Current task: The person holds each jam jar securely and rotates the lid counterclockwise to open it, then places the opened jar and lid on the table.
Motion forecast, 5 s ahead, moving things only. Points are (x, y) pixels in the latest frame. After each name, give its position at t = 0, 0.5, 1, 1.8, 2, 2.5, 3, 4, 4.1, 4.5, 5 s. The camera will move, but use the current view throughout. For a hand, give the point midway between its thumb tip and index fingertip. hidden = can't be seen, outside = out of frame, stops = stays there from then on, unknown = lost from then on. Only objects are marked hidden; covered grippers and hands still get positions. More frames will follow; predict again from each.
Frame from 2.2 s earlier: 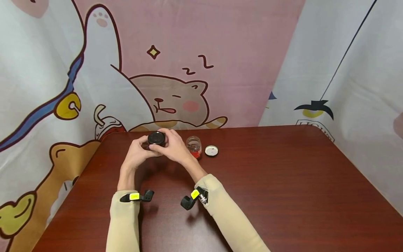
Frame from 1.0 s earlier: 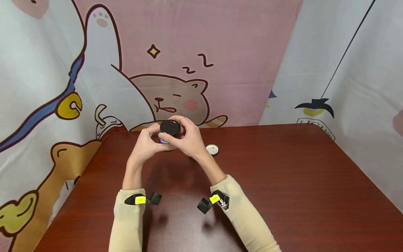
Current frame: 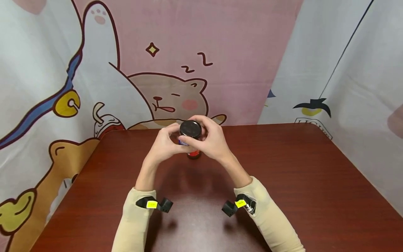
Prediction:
glass jam jar with blue label: (186, 139) (197, 138) (207, 141) (213, 147) (215, 150) (216, 157) (216, 152) (216, 155) (216, 154) (211, 146) (211, 145)
black jar lid with white inside: (190, 129) (202, 127) (214, 131) (219, 137) (219, 139) (220, 142) (221, 137) (220, 137) (219, 138) (216, 132) (218, 133)
left hand: (197, 141) (209, 139) (219, 141) (225, 150) (226, 154) (226, 158) (226, 152) (226, 155) (226, 154) (222, 148) (222, 146)
right hand: (189, 131) (201, 128) (212, 132) (215, 139) (216, 142) (216, 146) (219, 136) (219, 139) (219, 137) (219, 133) (219, 136)

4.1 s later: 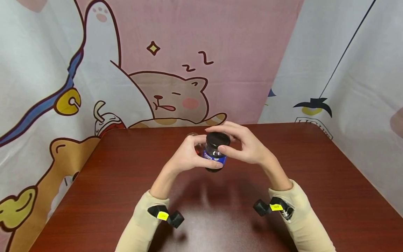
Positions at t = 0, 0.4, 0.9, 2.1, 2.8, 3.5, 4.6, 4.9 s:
glass jam jar with blue label: (214, 156) (210, 147) (210, 146) (215, 158) (211, 152) (204, 149) (197, 153) (196, 153)
black jar lid with white inside: (218, 139) (215, 134) (217, 135) (220, 141) (226, 134) (226, 139) (225, 149) (224, 150)
left hand: (224, 156) (221, 150) (221, 147) (224, 160) (221, 156) (215, 154) (208, 157) (206, 157)
right hand: (217, 139) (218, 134) (218, 138) (221, 144) (227, 136) (229, 141) (228, 150) (227, 151)

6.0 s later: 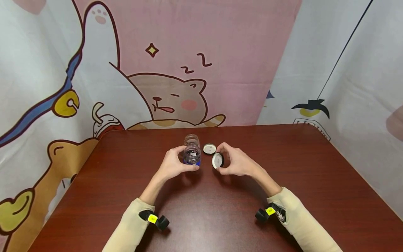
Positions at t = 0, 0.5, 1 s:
right hand: (222, 161) (219, 167) (218, 169)

